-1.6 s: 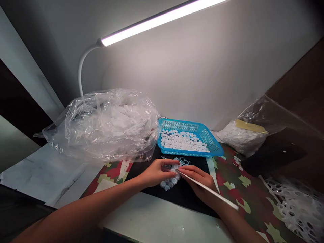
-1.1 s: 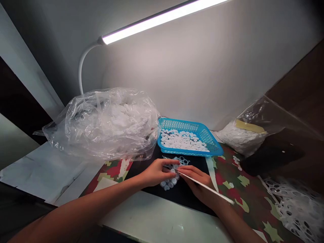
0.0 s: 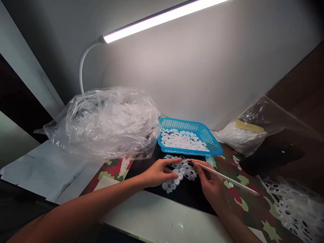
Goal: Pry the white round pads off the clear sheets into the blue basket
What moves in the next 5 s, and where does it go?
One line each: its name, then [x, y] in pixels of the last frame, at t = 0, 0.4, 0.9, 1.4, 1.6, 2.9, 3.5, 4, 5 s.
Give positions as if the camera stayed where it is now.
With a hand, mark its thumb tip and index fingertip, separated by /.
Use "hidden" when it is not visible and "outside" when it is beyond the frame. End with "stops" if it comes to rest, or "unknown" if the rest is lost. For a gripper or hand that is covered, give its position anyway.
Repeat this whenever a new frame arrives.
long thin white prying tool: [224, 178] [248, 176] [212, 191] [214, 186] [214, 184] [211, 197] [234, 185] [227, 180] [215, 185]
right hand: [196, 166]/[190, 161] [215, 158]/[211, 153] [190, 175]/[181, 167] [189, 176]/[180, 170] [189, 177]/[180, 172] [188, 176]/[179, 170] [202, 166]/[197, 159] [198, 169]/[192, 162] [190, 174]/[181, 169]

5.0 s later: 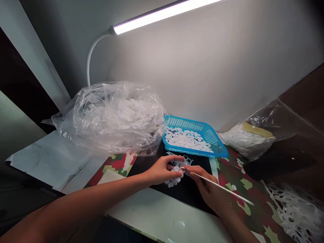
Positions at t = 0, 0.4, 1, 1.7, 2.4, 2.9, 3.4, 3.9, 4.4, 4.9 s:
long thin white prying tool: [219, 186] [262, 175] [238, 176] [221, 167] [223, 193] [220, 193] [218, 195] [216, 207] [218, 204] [232, 191]
clear perforated sheet of white pads: [178, 169] [183, 171] [182, 169] [185, 168] [180, 173] stops
left hand: [185, 176]/[184, 159] [186, 179]/[188, 166] [182, 173]/[186, 156] [184, 172]/[189, 158] [187, 179]/[189, 166] [186, 182]/[190, 168] [187, 184]/[189, 169] [186, 187]/[190, 171] [187, 188]/[190, 171] [187, 188]/[190, 167]
right hand: [194, 174]/[185, 168] [228, 156]/[224, 153] [207, 163]/[202, 158] [201, 165]/[195, 162] [194, 180]/[188, 175] [192, 182]/[184, 178] [190, 184]/[183, 179] [188, 186]/[179, 179] [188, 186]/[180, 179] [200, 175]/[192, 169]

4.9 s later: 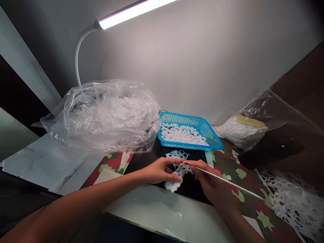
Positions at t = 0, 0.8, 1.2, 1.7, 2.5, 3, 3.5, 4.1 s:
long thin white prying tool: [224, 181] [220, 195] [221, 186] [219, 182] [232, 190] [235, 193] [237, 180] [214, 164]
clear perforated sheet of white pads: [177, 169] [177, 168] [177, 168] [176, 168] [179, 168] [179, 167] [179, 166] [180, 161]
left hand: [183, 182]/[186, 161] [182, 177]/[183, 156] [182, 178]/[183, 155] [183, 178]/[183, 155] [183, 178]/[184, 155] [184, 179]/[187, 156] [184, 175]/[187, 157] [181, 170]/[183, 148]
right hand: [195, 168]/[187, 163] [190, 177]/[182, 171] [190, 177]/[182, 173] [190, 177]/[182, 173] [200, 167]/[192, 161] [202, 165]/[197, 157] [206, 161]/[203, 154] [193, 162]/[188, 160]

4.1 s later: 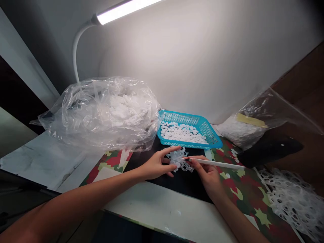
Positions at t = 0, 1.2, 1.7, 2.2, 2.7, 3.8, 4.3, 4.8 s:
long thin white prying tool: [214, 163] [212, 161] [219, 164] [213, 192] [212, 184] [228, 175] [236, 177] [218, 180]
left hand: [180, 168]/[183, 147] [182, 171]/[184, 158] [183, 174]/[187, 163] [183, 176]/[184, 162] [184, 177]/[185, 162] [184, 180]/[186, 159] [184, 178]/[185, 160] [184, 176]/[184, 158]
right hand: [192, 161]/[188, 159] [193, 158]/[189, 157] [195, 159]/[190, 157] [186, 175]/[177, 169] [186, 176]/[177, 173] [195, 164]/[191, 159] [203, 162]/[198, 157] [190, 173]/[183, 171]

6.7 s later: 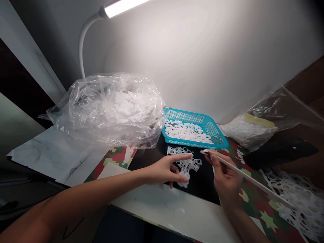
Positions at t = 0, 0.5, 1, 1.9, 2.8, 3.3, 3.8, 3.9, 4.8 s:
long thin white prying tool: [248, 178] [243, 163] [239, 177] [216, 187] [236, 180] [238, 163] [239, 162] [247, 163] [219, 182]
clear perforated sheet of white pads: [184, 164] [184, 161] [184, 158] [181, 157] [184, 158] [185, 158] [185, 158] [185, 158] [182, 157]
left hand: [189, 183]/[191, 157] [189, 175]/[189, 154] [187, 173]/[185, 149] [186, 173]/[185, 148] [187, 173]/[185, 145] [188, 173]/[185, 145] [186, 174]/[184, 145] [186, 175]/[183, 145] [187, 175]/[183, 148]
right hand: [216, 156]/[213, 151] [219, 147]/[216, 141] [205, 161]/[200, 158] [190, 171]/[183, 170] [203, 163]/[197, 156] [208, 155]/[204, 153] [213, 152]/[210, 151] [221, 150]/[218, 150] [192, 172]/[182, 169]

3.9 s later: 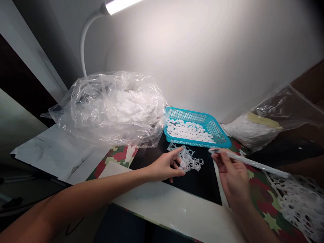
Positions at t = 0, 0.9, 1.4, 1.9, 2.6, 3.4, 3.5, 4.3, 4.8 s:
long thin white prying tool: [251, 163] [221, 182] [218, 198] [261, 180] [227, 190] [223, 187] [221, 187] [221, 185] [222, 178]
left hand: [187, 174]/[185, 145] [189, 175]/[185, 147] [188, 175]/[185, 147] [188, 180]/[184, 148] [187, 170]/[182, 147] [183, 171]/[182, 145] [182, 171]/[182, 144] [185, 165]/[182, 145] [186, 166]/[181, 145]
right hand: [224, 150]/[221, 150] [193, 172]/[184, 169] [190, 174]/[182, 168] [219, 156]/[216, 149] [196, 172]/[187, 167] [194, 172]/[185, 167] [194, 171]/[184, 167] [193, 170]/[184, 165] [192, 169]/[185, 164]

